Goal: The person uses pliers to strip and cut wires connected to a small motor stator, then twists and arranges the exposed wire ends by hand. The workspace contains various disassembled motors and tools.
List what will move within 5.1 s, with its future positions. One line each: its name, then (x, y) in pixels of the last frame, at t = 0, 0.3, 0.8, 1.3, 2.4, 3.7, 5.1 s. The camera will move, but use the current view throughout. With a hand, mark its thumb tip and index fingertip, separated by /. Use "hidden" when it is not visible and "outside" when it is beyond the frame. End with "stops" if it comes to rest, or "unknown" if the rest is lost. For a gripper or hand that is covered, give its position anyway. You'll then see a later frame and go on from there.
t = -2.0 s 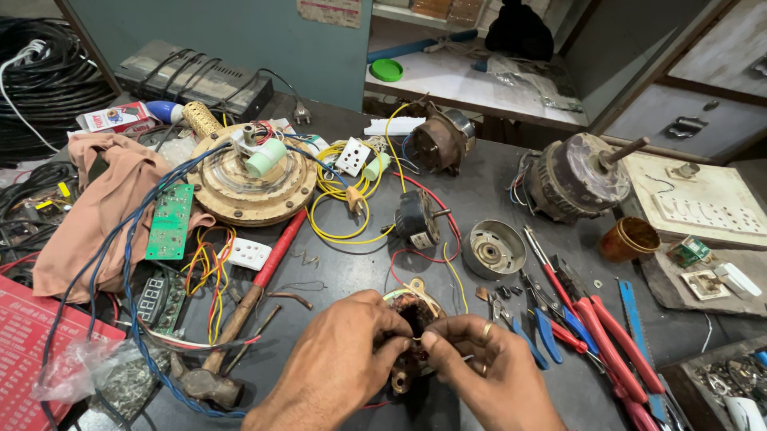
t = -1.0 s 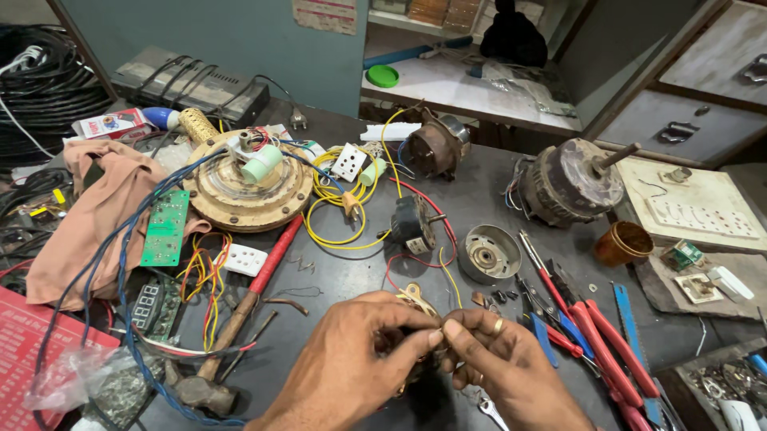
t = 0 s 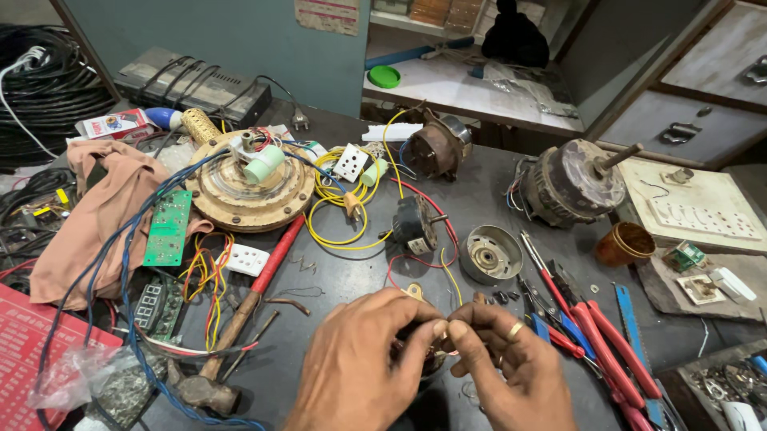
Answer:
small motor stator with copper windings: (422, 353) (418, 351) (419, 353) (417, 352) (407, 342) stops
left hand: (434, 331)/(431, 320) (426, 323)/(422, 317) (426, 331)/(424, 324) (426, 342)/(424, 328) (398, 354)/(402, 337) (396, 353)/(402, 333) (384, 350)/(387, 315)
right hand: (459, 333)/(452, 318) (469, 325)/(460, 314) (457, 340)/(449, 320) (450, 349)/(446, 335) (422, 367)/(414, 339) (416, 360)/(416, 344) (410, 355)/(419, 341)

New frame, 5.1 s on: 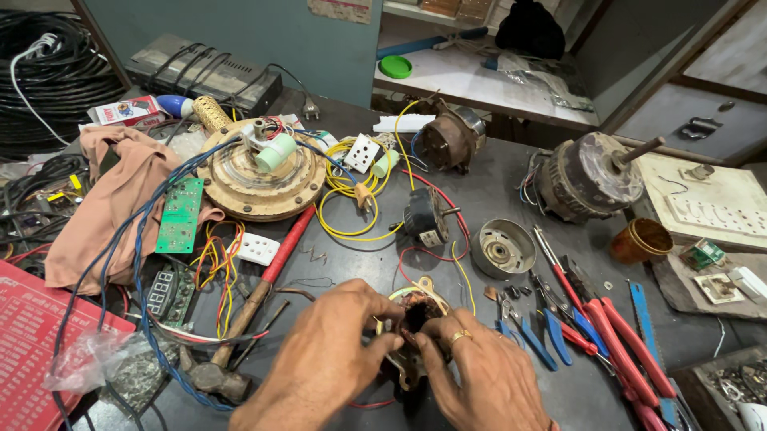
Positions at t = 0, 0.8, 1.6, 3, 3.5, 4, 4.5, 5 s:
left hand: (394, 341)/(398, 306) (388, 321)/(378, 297) (389, 335)/(388, 304) (396, 343)/(402, 321) (397, 343)/(405, 319) (401, 347)/(406, 323) (395, 351)/(395, 321) (396, 348)/(394, 320)
right hand: (421, 346)/(429, 333) (415, 344)/(427, 327) (436, 359)/(424, 313) (436, 336)/(431, 322) (425, 352)/(418, 335) (454, 321)/(453, 310) (514, 381)/(513, 368) (507, 372)/(505, 355)

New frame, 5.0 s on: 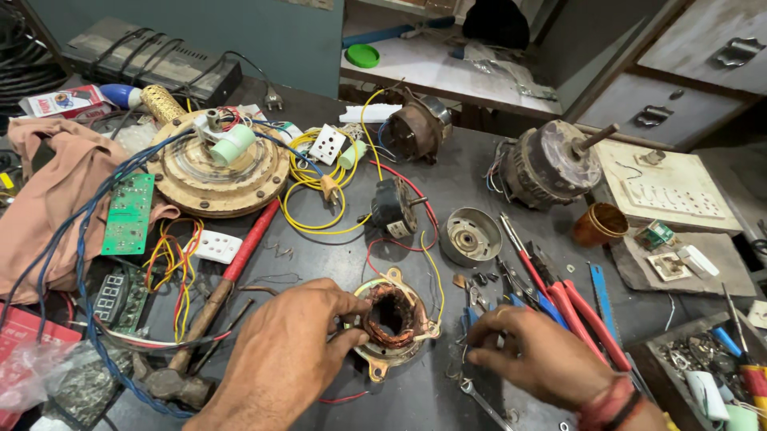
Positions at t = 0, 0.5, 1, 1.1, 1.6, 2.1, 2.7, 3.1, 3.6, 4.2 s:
left hand: (360, 341)/(358, 313) (357, 340)/(353, 315) (354, 338)/(353, 314) (357, 338)/(353, 312) (355, 338)/(354, 313) (357, 336)/(353, 312) (350, 336)/(345, 309) (334, 327)/(331, 298) (265, 293)/(255, 266) (360, 337)/(358, 308)
right hand: (471, 359)/(471, 342) (468, 363)/(462, 344) (516, 306)/(513, 282) (531, 294)/(528, 277) (552, 271)/(555, 270) (507, 323)/(524, 308) (535, 312)/(539, 302) (512, 337)/(516, 322) (513, 315)/(518, 308) (428, 328)/(421, 307)

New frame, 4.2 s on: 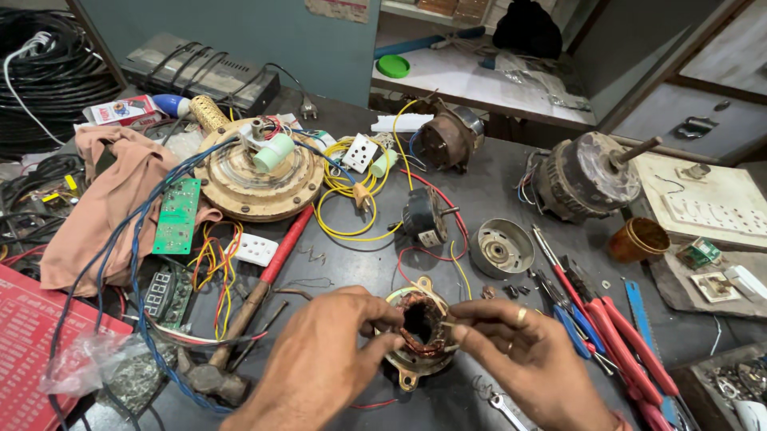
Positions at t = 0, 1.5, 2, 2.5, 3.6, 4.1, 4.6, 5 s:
short thin white wire sleeve: (448, 324) (428, 340) (423, 340) (413, 338) hidden hidden hidden hidden
left hand: (398, 344)/(396, 315) (410, 350)/(412, 331) (403, 351)/(410, 329) (400, 347)/(407, 310) (396, 351)/(408, 302) (393, 349)/(400, 306) (395, 346)/(402, 306) (396, 344)/(399, 315)
right hand: (463, 339)/(455, 318) (443, 352)/(443, 314) (437, 353)/(436, 309) (430, 356)/(425, 322) (417, 355)/(418, 295) (415, 352)/(425, 286) (416, 357)/(429, 282) (420, 347)/(441, 281)

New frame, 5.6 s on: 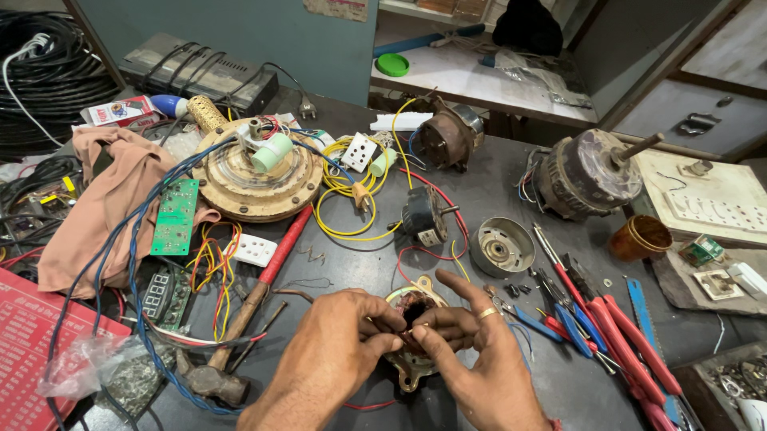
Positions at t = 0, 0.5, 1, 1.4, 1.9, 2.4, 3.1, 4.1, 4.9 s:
short thin white wire sleeve: (409, 330) hidden hidden hidden hidden (431, 326) (421, 329) hidden hidden
right hand: (420, 339)/(443, 272) (433, 342)/(423, 313) (417, 350)/(412, 331) (418, 347)/(414, 324) (419, 351)/(415, 330) (441, 333)/(436, 305) (432, 340)/(429, 304) (423, 349)/(418, 296) (419, 347)/(425, 288)

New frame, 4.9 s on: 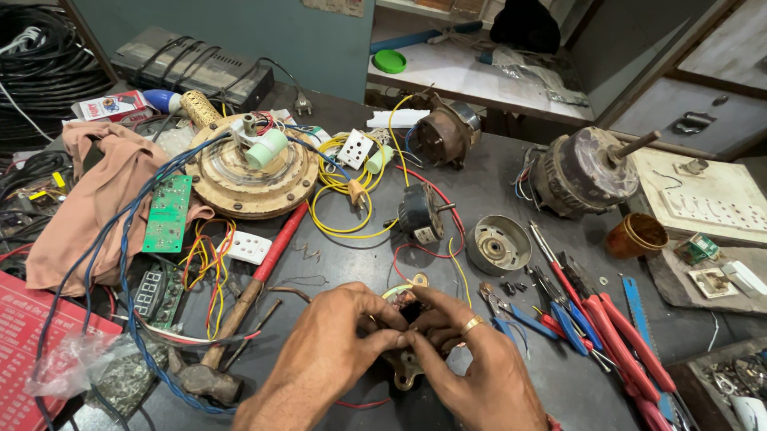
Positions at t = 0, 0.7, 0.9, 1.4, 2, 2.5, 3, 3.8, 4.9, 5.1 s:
large red-handled pliers: (602, 316) (602, 316) (602, 316) (602, 316) (602, 316) (602, 316) (624, 323) (517, 310) (497, 324) (549, 325)
short thin white wire sleeve: hidden hidden hidden hidden (448, 316) (462, 318) (461, 314) (435, 278) (441, 274) (456, 269)
left hand: (402, 341)/(400, 322) (397, 345)/(398, 319) (395, 346)/(401, 321) (398, 354)/(398, 322) (442, 331)/(445, 324) (453, 332)/(455, 324) (456, 326)/(453, 323) (429, 297)/(429, 286) (437, 288)/(435, 284) (451, 283)/(447, 279)
right hand: (416, 345)/(423, 286) (422, 345)/(417, 327) (420, 343)/(416, 329) (421, 346)/(418, 328) (465, 327)/(449, 311) (549, 323)/(579, 297) (597, 344)/(631, 317) (488, 326)/(482, 331) (477, 351)/(483, 298) (484, 342)/(497, 288)

